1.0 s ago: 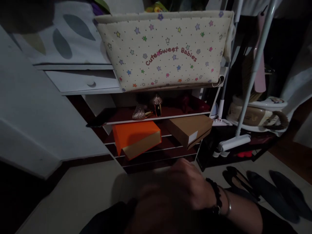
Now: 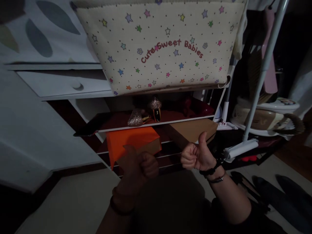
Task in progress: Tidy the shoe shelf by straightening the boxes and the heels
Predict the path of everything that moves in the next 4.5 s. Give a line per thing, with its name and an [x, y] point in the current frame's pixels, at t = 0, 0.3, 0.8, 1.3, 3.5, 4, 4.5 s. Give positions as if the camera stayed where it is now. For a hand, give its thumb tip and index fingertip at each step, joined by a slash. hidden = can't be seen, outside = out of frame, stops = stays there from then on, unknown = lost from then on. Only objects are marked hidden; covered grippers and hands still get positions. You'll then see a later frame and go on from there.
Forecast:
brown UGG shoe box: [192, 132] [192, 132] [192, 132] [192, 132] [202, 165] [185, 140] [186, 135]
left hand: [125, 143]/[140, 165] [132, 144]/[144, 167] [151, 148]/[146, 165] [177, 150]/[179, 151] [182, 166]/[169, 151] unknown
right hand: [202, 130]/[196, 156] [203, 132]/[198, 157] [202, 135]/[200, 157] [218, 128]/[219, 124] [228, 189]/[223, 179] [196, 169]/[204, 156] [204, 139]/[205, 131]

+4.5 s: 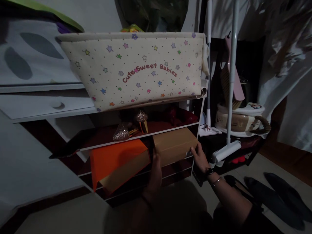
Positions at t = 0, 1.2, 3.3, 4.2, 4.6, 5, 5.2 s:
orange shoe box: [119, 163] [119, 163] [125, 200] [123, 161] [122, 160] [122, 159] [124, 157]
right hand: [191, 147]/[192, 139] [167, 169]/[162, 155] [153, 214]/[170, 189] [136, 181]/[147, 162] [137, 182]/[147, 162] [143, 184]/[148, 165] [154, 155]/[155, 146]

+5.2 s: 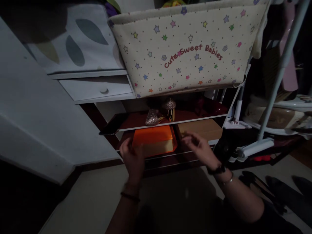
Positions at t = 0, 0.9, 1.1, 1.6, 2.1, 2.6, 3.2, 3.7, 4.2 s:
glittery high heel: [152, 118] [150, 109] [152, 109] [154, 110] [153, 109] stops
left hand: [143, 143]/[132, 137] [154, 108]/[147, 105] [157, 108]/[149, 107] [165, 114]/[146, 106] [159, 116]/[152, 106] [153, 118]/[146, 108] [153, 119]/[145, 107] [153, 120]/[141, 107] [197, 115]/[187, 106]
right hand: [185, 141]/[184, 133] [166, 112]/[169, 102] [168, 116]/[171, 103] [169, 117]/[172, 104] [169, 116]/[172, 104] [165, 118]/[169, 105] [164, 119]/[168, 105] [163, 120]/[171, 104] [223, 110]/[229, 105]

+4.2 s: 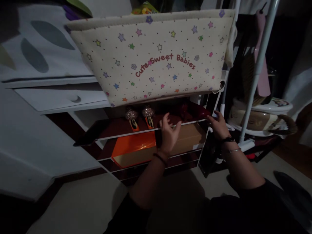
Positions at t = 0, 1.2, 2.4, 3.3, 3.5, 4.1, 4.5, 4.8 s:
dark red high heel: [184, 111] [175, 113] stops
dark red high heel: [201, 113] [188, 109] [186, 108] stops
left hand: [180, 122]/[170, 113] [180, 120]/[172, 106] [176, 118]/[166, 106] [174, 121]/[164, 110] [173, 140]/[172, 132] [175, 179]/[178, 173] [171, 161]/[169, 152] [157, 187]/[132, 139]
right hand: [206, 115]/[212, 110] [183, 115]/[188, 103] [183, 112]/[183, 102] [184, 116]/[192, 106] [189, 124]/[191, 116] [164, 162]/[161, 170] [168, 152]/[167, 147] [183, 178]/[189, 127]

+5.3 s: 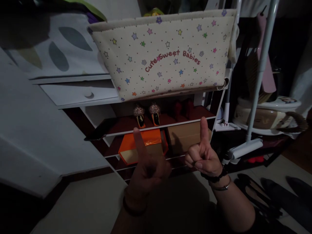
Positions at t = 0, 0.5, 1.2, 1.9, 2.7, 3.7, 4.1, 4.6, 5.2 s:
brown UGG shoe box: [188, 136] [188, 136] [188, 136] [188, 136] [188, 136] [188, 136] [193, 140] [204, 159] [206, 169]
left hand: [162, 179]/[140, 133] [161, 178]/[142, 133] [179, 174]/[180, 178] [176, 186]/[179, 190] [175, 193]/[177, 191] [173, 154]/[173, 149] [177, 161]/[178, 157] [168, 158]/[173, 156] [168, 162]/[171, 157]
right hand: [197, 166]/[197, 121] [198, 164]/[196, 121] [174, 169]/[183, 177] [171, 176]/[178, 191] [170, 179]/[174, 196] [192, 151]/[189, 135] [197, 157]/[191, 147] [214, 196]/[209, 193] [240, 186]/[227, 180]

